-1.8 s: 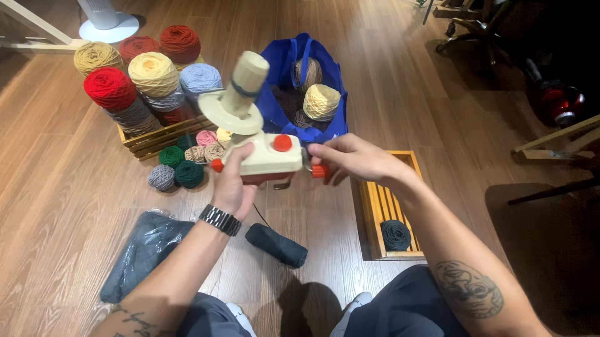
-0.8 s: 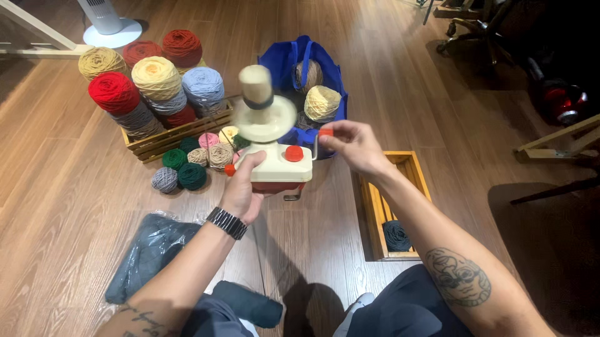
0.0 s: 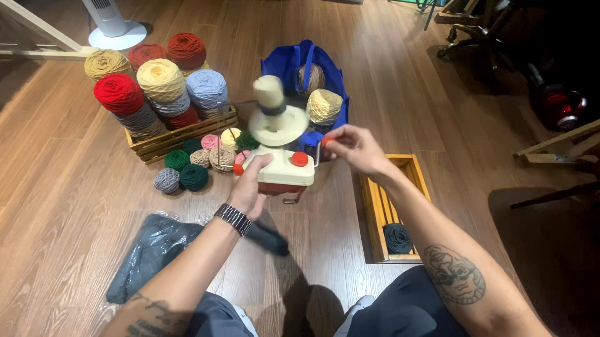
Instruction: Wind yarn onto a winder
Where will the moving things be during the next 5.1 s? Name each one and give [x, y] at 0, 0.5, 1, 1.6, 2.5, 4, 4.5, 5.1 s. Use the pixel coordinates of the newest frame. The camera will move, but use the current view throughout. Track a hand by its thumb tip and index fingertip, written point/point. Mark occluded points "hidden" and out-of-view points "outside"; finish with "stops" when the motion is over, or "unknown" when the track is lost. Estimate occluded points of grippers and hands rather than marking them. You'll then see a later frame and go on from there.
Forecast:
cream hand-crank yarn winder: [277, 155] [278, 150] [296, 153] [283, 146] [273, 145] [280, 149] [293, 155] [281, 147]
dark teal yarn skein: [265, 239] hidden hidden [293, 214] [285, 304] [248, 245] [233, 270] [231, 250]
left hand: [277, 156]/[269, 153] [273, 150]/[261, 147] [296, 155]/[285, 147] [281, 153]/[270, 147] [272, 149]/[264, 146] [278, 150]/[264, 143] [292, 158]/[278, 144] [277, 156]/[267, 142]
right hand: [324, 144]/[323, 137] [318, 194]/[316, 189] [345, 151]/[345, 141] [333, 181]/[329, 173] [321, 185]/[318, 176] [331, 161]/[331, 155] [333, 156]/[335, 147] [318, 191]/[319, 184]

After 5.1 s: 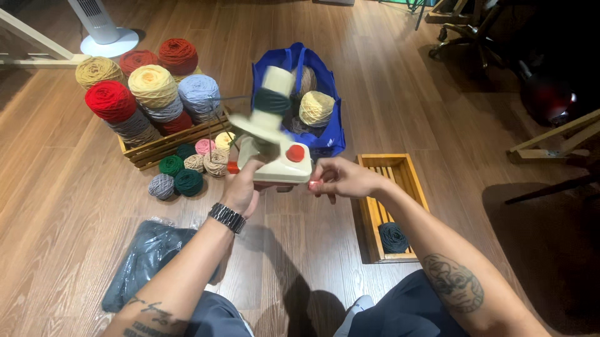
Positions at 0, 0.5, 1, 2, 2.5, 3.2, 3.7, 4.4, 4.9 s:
dark teal yarn skein: [224, 255] [221, 236] [252, 232] [226, 282] [241, 238] [222, 224] [261, 251] [228, 264] [233, 225]
right hand: [310, 193]/[311, 185] [327, 145]/[330, 135] [316, 170]/[317, 167] [323, 152]/[327, 140] [310, 194]/[310, 185] [316, 195]/[312, 190] [329, 137]/[330, 128] [325, 150]/[326, 141] [312, 201]/[312, 194]

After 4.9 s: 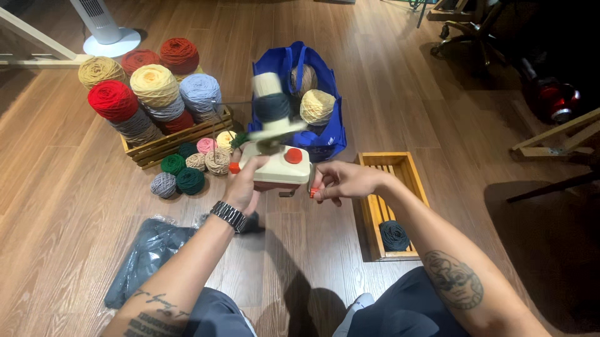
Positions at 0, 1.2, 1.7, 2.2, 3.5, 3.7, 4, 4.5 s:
dark teal yarn skein: [234, 223] [210, 188] [265, 222] [252, 310] [250, 241] [254, 219] [217, 198] hidden
right hand: [313, 199]/[313, 192] [333, 153]/[330, 145] [322, 161]/[321, 155] [313, 200]/[314, 192] [329, 142]/[332, 134] [318, 187]/[317, 180] [314, 182]/[314, 175] [319, 186]/[319, 175]

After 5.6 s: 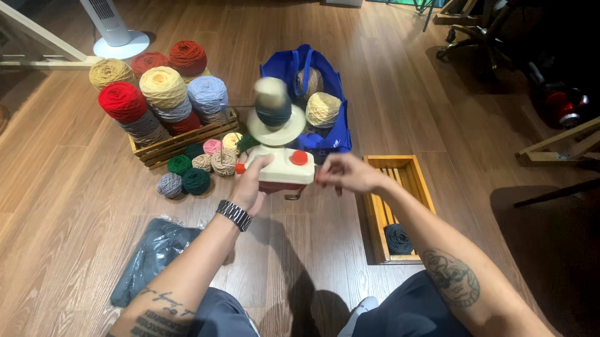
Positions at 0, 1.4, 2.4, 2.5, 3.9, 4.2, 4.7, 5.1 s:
dark teal yarn skein: hidden [276, 307] [263, 252] [256, 231] [249, 312] [245, 280] [283, 216] [279, 218]
right hand: [316, 180]/[317, 178] [322, 188]/[322, 183] [326, 194]/[322, 187] [322, 196]/[320, 188] [325, 191]/[321, 187] [328, 177]/[328, 171] [320, 196]/[319, 191] [332, 147]/[335, 138]

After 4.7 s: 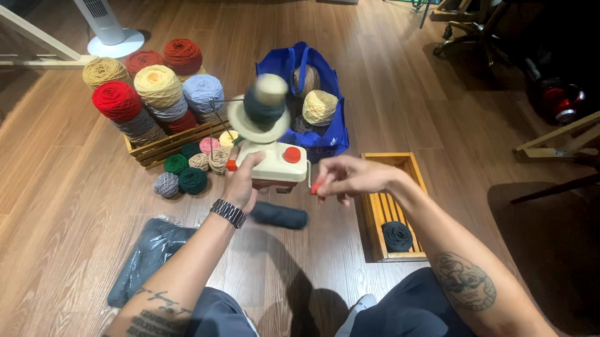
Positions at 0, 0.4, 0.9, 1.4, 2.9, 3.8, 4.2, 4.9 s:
cream hand-crank yarn winder: [268, 150] [280, 152] [275, 151] [276, 154] [281, 152] stops
dark teal yarn skein: [278, 215] [275, 217] [285, 215] [249, 223] [280, 205] [270, 222] [245, 247] [248, 253]
left hand: [265, 152]/[248, 142] [275, 154]/[262, 143] [267, 157]/[255, 146] [273, 158]/[259, 147] [271, 154]/[259, 140] stops
right hand: [316, 194]/[315, 189] [328, 145]/[330, 136] [316, 199]/[316, 192] [332, 155]/[331, 154] [321, 203]/[319, 195] [323, 187]/[321, 183] [335, 144]/[334, 141] [333, 134]/[337, 124]

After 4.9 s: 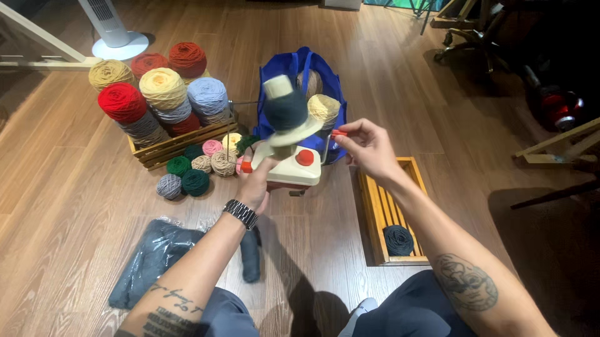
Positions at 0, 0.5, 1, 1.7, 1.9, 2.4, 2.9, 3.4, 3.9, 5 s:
cream hand-crank yarn winder: [285, 152] [280, 151] [276, 150] [284, 153] [282, 151] [291, 148] [286, 133] [315, 133] [288, 115] [297, 117]
dark teal yarn skein: [250, 255] [233, 237] [235, 256] [270, 205] [274, 204] [284, 201] [258, 318] [276, 283] [219, 187] [278, 224]
left hand: [279, 157]/[265, 143] [278, 156]/[266, 148] [272, 161]/[262, 154] [272, 157]/[261, 148] [276, 154]/[262, 144] [285, 151]/[274, 140] [283, 136]/[269, 128] [307, 136]/[296, 122] [284, 118]/[269, 105] [292, 123]/[283, 113]
right hand: [336, 137]/[340, 128] [322, 181]/[323, 174] [326, 174]/[326, 171] [329, 165]/[331, 157] [319, 200]/[319, 189] [339, 139]/[345, 131] [322, 169]/[325, 167] [372, 110]/[376, 104] [334, 143]/[335, 142] [350, 101]/[351, 98]

